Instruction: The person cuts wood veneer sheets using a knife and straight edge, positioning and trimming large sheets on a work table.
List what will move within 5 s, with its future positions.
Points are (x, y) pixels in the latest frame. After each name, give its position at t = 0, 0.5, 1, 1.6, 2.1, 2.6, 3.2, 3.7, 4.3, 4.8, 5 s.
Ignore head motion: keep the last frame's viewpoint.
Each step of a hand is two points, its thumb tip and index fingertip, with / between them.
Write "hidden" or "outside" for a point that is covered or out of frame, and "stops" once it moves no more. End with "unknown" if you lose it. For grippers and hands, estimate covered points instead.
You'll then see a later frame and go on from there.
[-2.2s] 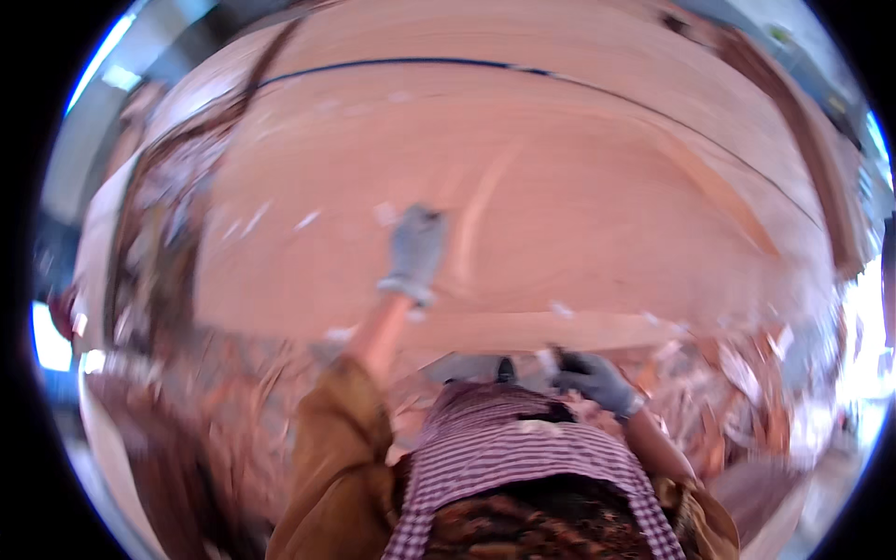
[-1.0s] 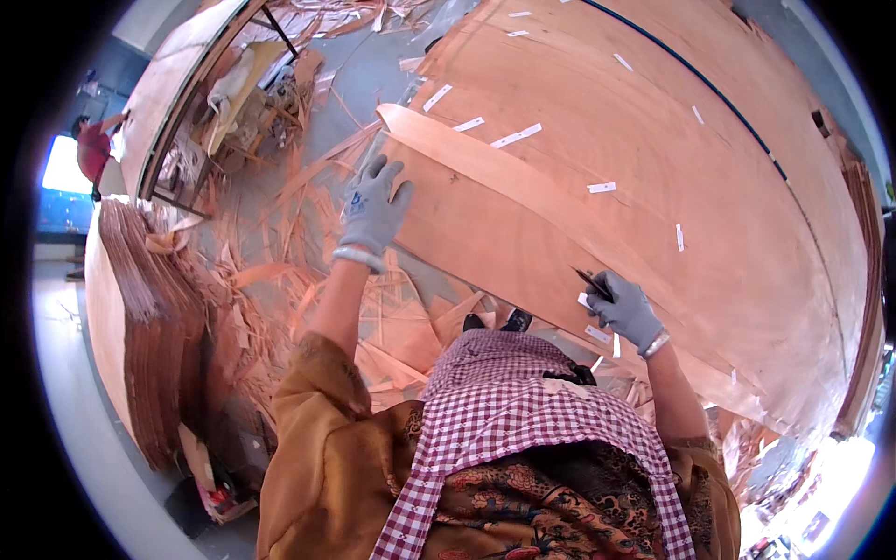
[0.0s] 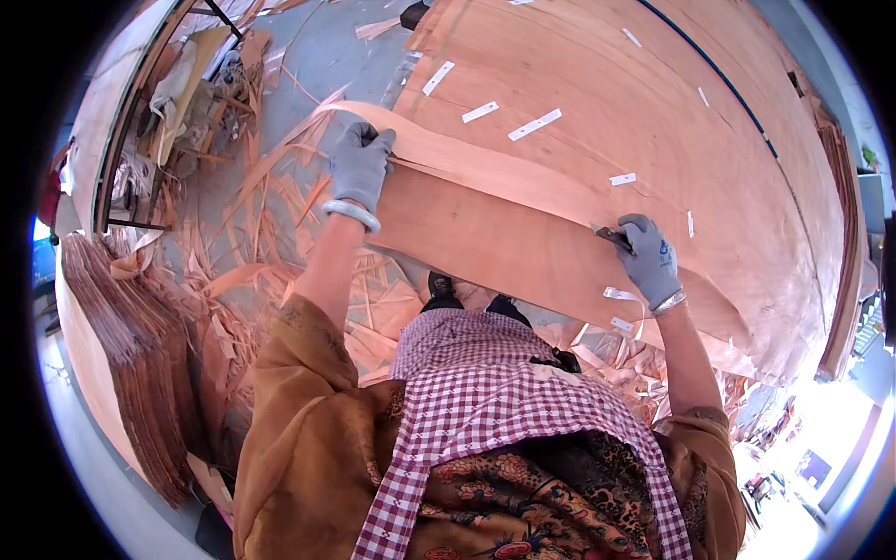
black utility knife: (613, 237) (598, 214) (458, 176) (577, 195) (472, 161) (588, 230) (613, 184) (637, 269) (578, 288) (541, 185) (531, 186)
long veneer strip: (532, 188) (534, 192) (558, 198) (553, 203) (548, 211) (557, 200) (580, 157) (690, 144) (608, 134) stops
white tape strip: (631, 298) (631, 298) (631, 298) (631, 298) (631, 298) (631, 298) (631, 298) (631, 298) (558, 295) (522, 243) (517, 242)
left hand: (392, 130)/(384, 137) (428, 163)/(431, 148) (422, 165)/(427, 145) (462, 177)/(426, 145) (466, 176)/(423, 142) (465, 174)/(429, 142) (481, 201)/(457, 175) (461, 181)/(451, 175) (469, 195)/(482, 184) (473, 206)/(489, 187) (492, 194)/(491, 178)
right hand: (621, 242)/(623, 231) (602, 229)/(601, 220) (480, 201)/(485, 194) (593, 203)/(602, 198) (497, 166)/(505, 162) (595, 240)/(595, 228) (635, 190)/(635, 182) (632, 278)/(638, 282) (563, 301)/(568, 296) (517, 203)/(527, 212) (509, 208)/(520, 213)

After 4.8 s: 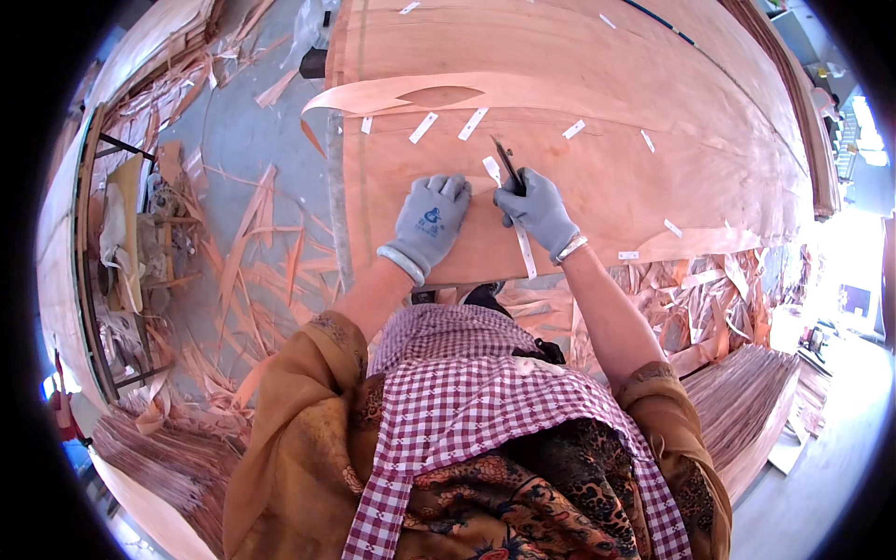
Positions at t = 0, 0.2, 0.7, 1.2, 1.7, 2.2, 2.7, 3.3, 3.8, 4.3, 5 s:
black utility knife: (510, 168) (502, 173) (508, 177) (496, 198) (513, 184) (494, 196) (501, 187) (499, 186) (507, 193) (503, 193) (516, 177)
white tape strip: (518, 227) (515, 228) (494, 233) (504, 241) (514, 227) (510, 236) (499, 218) (494, 215) (499, 219) (496, 217) (513, 214)
left hand: (457, 214)/(463, 190) (470, 196)/(462, 181) (468, 182)/(465, 174) (470, 193)/(457, 186) (460, 172)/(464, 166) (468, 208)/(453, 202) (465, 195)/(462, 178) (471, 185)/(467, 193) (467, 195)/(457, 196) (460, 196)/(455, 175) (470, 193)/(476, 169)
right hand: (496, 194)/(508, 197) (493, 202)/(503, 201) (499, 197)/(488, 200) (485, 213)/(490, 218) (501, 204)/(505, 208) (486, 213)/(484, 210) (493, 206)/(494, 205) (489, 206)/(484, 203) (497, 216)/(495, 215) (495, 213)/(496, 214) (504, 202)/(501, 197)

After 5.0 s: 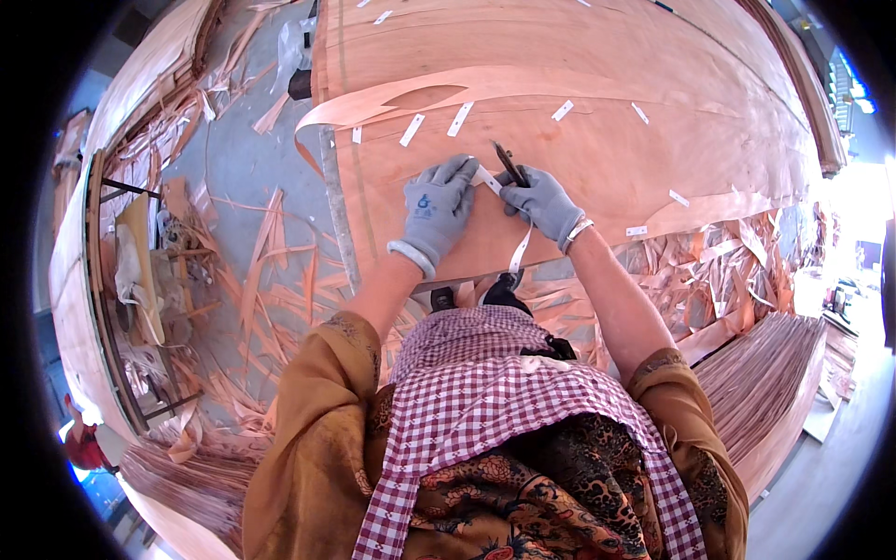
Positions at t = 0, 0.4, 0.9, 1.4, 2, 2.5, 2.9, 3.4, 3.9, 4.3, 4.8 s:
black utility knife: (511, 167) (510, 176) (508, 191) (440, 173) (434, 242) (509, 162) (504, 161) (502, 160) (612, 250) (704, 272) (729, 273)
white tape strip: (512, 203) (514, 209) (494, 212) (454, 217) (445, 271) (499, 227) (500, 222) (498, 223) (594, 259) (689, 271) (719, 271)
large veneer sheet: (609, 112) (609, 112) (609, 112) (609, 112) (609, 112) (609, 112) (609, 112) (609, 112) (609, 112) (609, 112) (680, 110)
left hand: (467, 188)/(470, 163) (481, 208)/(489, 181) (472, 212)/(482, 185) (403, 217)/(399, 187) (420, 230)/(427, 200) (461, 168)/(462, 158) (452, 161)/(447, 155) (457, 156)/(444, 155) (475, 203)/(481, 166) (567, 252)/(585, 206) (560, 231)/(565, 210)
right hand: (503, 192)/(499, 188) (506, 198)/(517, 198) (500, 210)/(498, 211) (434, 198)/(439, 193) (441, 255)/(444, 249) (492, 178)/(491, 179) (490, 177)/(488, 178) (488, 176)/(485, 179) (602, 265)/(597, 259) (694, 277)/(689, 270) (725, 279)/(720, 277)

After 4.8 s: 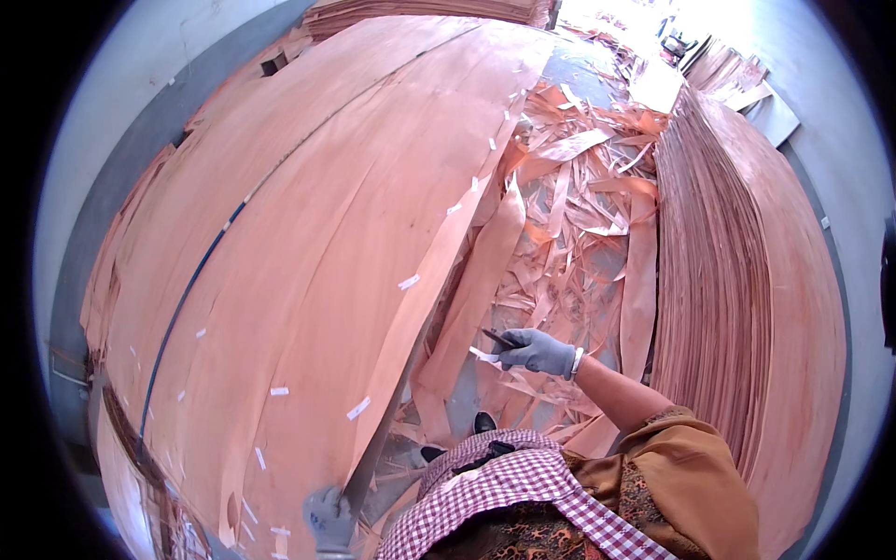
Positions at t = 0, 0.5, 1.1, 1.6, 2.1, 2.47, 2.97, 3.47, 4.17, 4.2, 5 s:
black utility knife: (501, 340) (473, 302) (480, 275) (596, 230) (576, 196) (556, 152) (556, 122) (565, 103) (517, 65) (515, 68) (512, 96)
white tape strip: (487, 358) (465, 323) (472, 298) (584, 257) (571, 213) (551, 165) (557, 129) (562, 113) (543, 107) (544, 106) (528, 125)
large veneer sheet: (336, 259) (328, 230) (345, 254) (457, 88) stops
left hand: (347, 504)/(336, 489) (252, 464)/(251, 460) (347, 488)/(335, 476) (468, 358)/(460, 352) (472, 379)/(479, 369) (483, 324)/(483, 334) (547, 134)/(552, 134) (549, 116)/(555, 122) (545, 110)/(547, 115) (546, 112)/(549, 117) (511, 124)/(515, 124)
right hand: (501, 357)/(499, 356) (473, 321)/(470, 320) (483, 294)/(482, 294) (589, 243)/(584, 245) (576, 205)/(579, 209) (558, 160)/(549, 162) (566, 125)/(542, 117) (574, 105)/(572, 108) (526, 63)/(524, 70) (525, 65)/(523, 71) (519, 89)/(519, 90)

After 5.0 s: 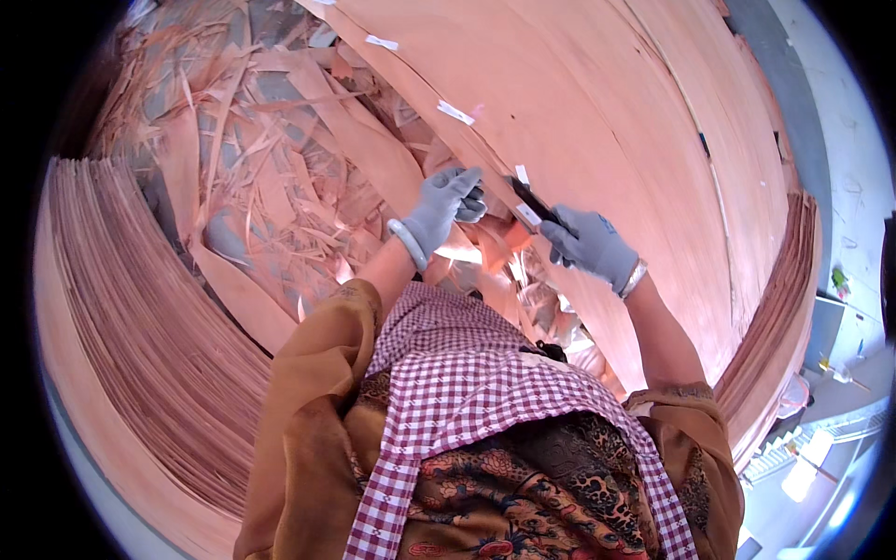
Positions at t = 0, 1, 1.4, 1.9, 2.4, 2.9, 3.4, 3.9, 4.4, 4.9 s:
black utility knife: (535, 204) (583, 300) (593, 310) (610, 332) (632, 378) (638, 398) (636, 384) (635, 377) (634, 385) (663, 437)
white tape strip: (463, 210) (515, 298) hidden hidden hidden (610, 384) hidden hidden hidden (582, 375)
narrow veneer offcut: hidden (539, 277) (569, 298) (600, 340) (613, 359) (625, 384) (619, 378) (619, 375) (624, 381) (603, 381)
left hand: (471, 170)/(475, 188) (513, 235)/(516, 242) (562, 268)/(555, 279) (593, 324)/(587, 332) (604, 345)/(601, 348) (619, 364)/(610, 368) (613, 367)/(606, 369) (616, 361)/(609, 366) (623, 361)/(613, 367) (583, 354)/(576, 364)
right hand: (546, 227)/(551, 236) (588, 321)/(599, 318) (599, 330)/(608, 328) (614, 349)/(617, 340) (633, 391)/(638, 386) (641, 410)/(646, 406) (639, 397)/(645, 393) (637, 390)/(643, 385) (637, 401)/(643, 395) (665, 445)/(669, 446)

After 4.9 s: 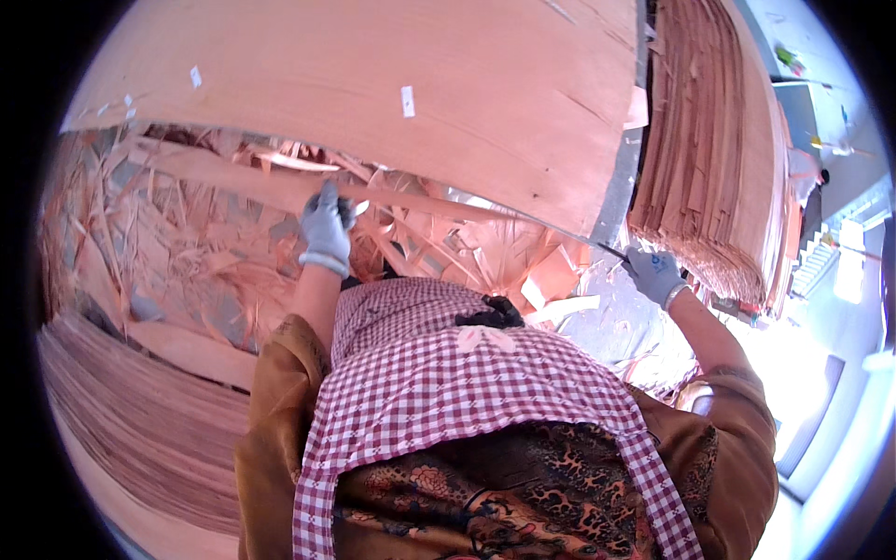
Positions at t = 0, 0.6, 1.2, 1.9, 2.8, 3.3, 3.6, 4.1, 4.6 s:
black utility knife: (615, 252) (466, 212) (558, 182) (551, 187) (543, 190) (543, 196) (562, 194) (562, 220) (555, 220)
white tape strip: (358, 209) (443, 231) (529, 199) (526, 187) (528, 189) (528, 184) (535, 198) (541, 214) (535, 214)
narrow veneer offcut: (406, 202) (448, 241) (491, 283) stops
left hand: (325, 180)/(335, 198) (418, 211)/(433, 177) (497, 146)/(505, 127) (505, 190)/(499, 182) (500, 187)/(517, 158) (486, 164)/(494, 142) (510, 196)/(526, 169) (520, 198)/(538, 171) (514, 207)/(531, 185)
right hand: (626, 264)/(636, 263) (449, 230)/(440, 208) (536, 190)/(528, 192) (539, 192)/(535, 193) (536, 199)/(538, 200) (539, 206)/(547, 197) (549, 204)/(537, 211) (552, 219)/(537, 222) (541, 224)/(534, 227)

